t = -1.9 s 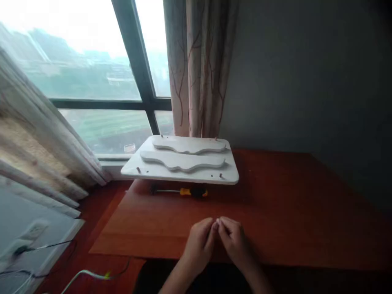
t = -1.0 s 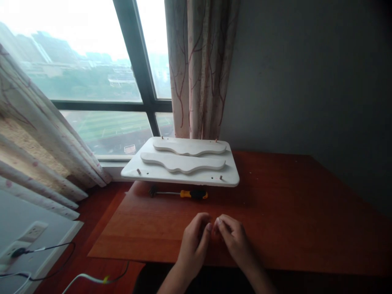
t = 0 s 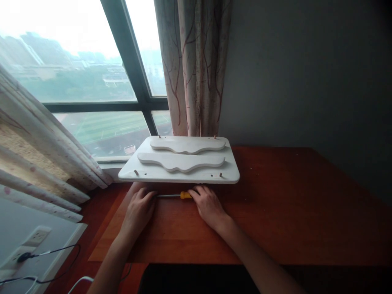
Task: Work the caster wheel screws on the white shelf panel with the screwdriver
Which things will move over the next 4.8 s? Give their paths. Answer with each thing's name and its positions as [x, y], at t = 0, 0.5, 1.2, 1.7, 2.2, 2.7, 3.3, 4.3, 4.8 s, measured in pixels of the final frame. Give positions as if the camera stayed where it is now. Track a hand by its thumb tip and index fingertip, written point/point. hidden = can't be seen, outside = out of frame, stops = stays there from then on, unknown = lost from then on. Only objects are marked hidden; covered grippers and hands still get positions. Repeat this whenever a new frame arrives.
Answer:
yellow and black screwdriver: [183, 195] [217, 220] [234, 233] stops
white shelf panel with caster wheels: [183, 159] [183, 159] [183, 159] [183, 159] [187, 161] [208, 171] [216, 176] stops
bunch of dark screws: [167, 206] [183, 220] [196, 238] [193, 235] stops
left hand: [154, 198]/[157, 194] [182, 222]/[186, 220] [197, 243]/[202, 233] [137, 177]/[134, 169] [138, 174]/[140, 173] [162, 194]/[163, 192] [168, 203]/[170, 199] [167, 204]/[170, 200] [167, 207]/[171, 202]
right hand: [198, 198]/[188, 191] [236, 223]/[222, 216] [247, 236]/[239, 226] [224, 177]/[222, 170] [225, 178]/[227, 182] [260, 192]/[260, 196] [273, 200]/[271, 202] [274, 206]/[270, 205] [277, 208]/[272, 207]

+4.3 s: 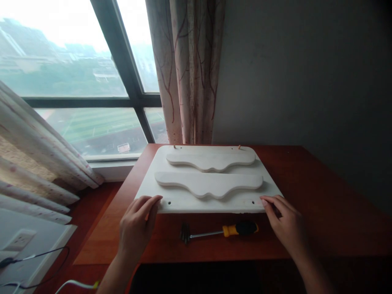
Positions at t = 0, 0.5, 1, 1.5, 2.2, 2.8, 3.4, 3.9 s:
white scalloped rail: [211, 158] [211, 158] [211, 158] [211, 158] [211, 160] [211, 152] [208, 138] [208, 139]
left hand: [157, 204]/[161, 199] [157, 207]/[162, 202] [159, 207]/[162, 202] [164, 163]/[163, 160] [175, 163]/[173, 157] [174, 157]/[174, 153] [177, 139]/[174, 139] unknown
right hand: [264, 203]/[260, 202] [267, 205]/[263, 204] [267, 205]/[263, 205] [259, 166]/[258, 162] [250, 162]/[251, 156] [251, 157]/[247, 154] [242, 137]/[243, 138] [241, 138]/[241, 138]

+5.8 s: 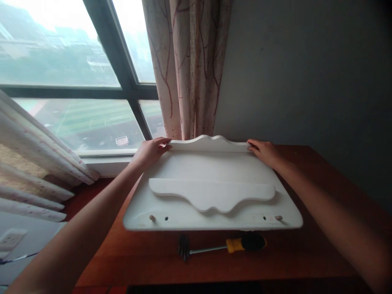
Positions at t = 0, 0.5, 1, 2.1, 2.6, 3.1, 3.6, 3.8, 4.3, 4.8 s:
white scalloped rail: [212, 194] [212, 194] [213, 193] [213, 176] [215, 191] [215, 199] [217, 201] [217, 203] [219, 219] [219, 217]
left hand: [173, 147]/[172, 142] [164, 162]/[166, 160] [160, 194]/[161, 182] [162, 177]/[162, 168] [160, 189]/[162, 183] [158, 200]/[159, 195] [156, 202]/[159, 197] [155, 204]/[158, 197] [151, 222]/[152, 211] [150, 221]/[152, 210]
right hand: [249, 148]/[245, 145] [262, 172]/[259, 165] [269, 196]/[266, 185] [265, 180]/[260, 174] [272, 189]/[267, 189] [274, 197]/[268, 196] [274, 198]/[269, 197] [276, 199]/[271, 196] [288, 220]/[282, 210] [287, 219]/[281, 210]

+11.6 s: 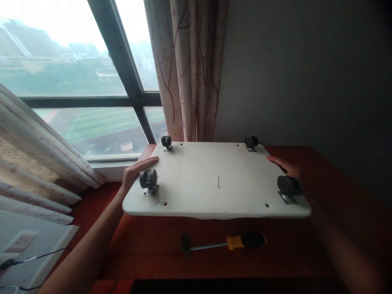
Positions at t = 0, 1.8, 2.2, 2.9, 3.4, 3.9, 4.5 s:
yellow and black screwdriver: [230, 243] [230, 243] [230, 243] [231, 243] [235, 245] [238, 246] [242, 248]
left hand: [153, 167]/[157, 162] [149, 171]/[152, 166] [132, 212]/[131, 212] [184, 253]/[191, 245] [184, 251]/[191, 243] [191, 247]/[198, 241] [194, 244]/[200, 243]
right hand: [275, 169]/[268, 160] [272, 171]/[269, 168] [338, 206]/[329, 205] [251, 246]/[242, 231] [256, 249]/[249, 238] [260, 250]/[253, 238] [266, 254]/[258, 241]

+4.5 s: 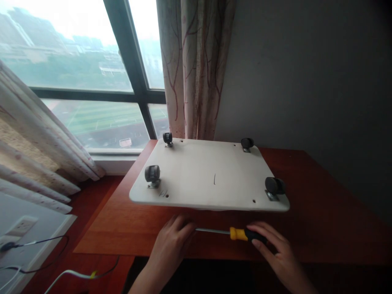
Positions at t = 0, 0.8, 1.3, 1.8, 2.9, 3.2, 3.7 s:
yellow and black screwdriver: [233, 234] [239, 237] [249, 241] [317, 188] [285, 183] stops
left hand: [191, 229]/[196, 229] [193, 232]/[197, 230] [203, 235]/[205, 235] [264, 204]/[263, 201] [255, 200]/[254, 200] [249, 204]/[251, 201] [217, 229]/[222, 206]
right hand: [254, 240]/[248, 230] [263, 243]/[256, 232] [275, 251]/[272, 230] [326, 159]/[327, 134] [283, 163]/[281, 148] [284, 165]/[280, 150] [284, 162]/[287, 143]

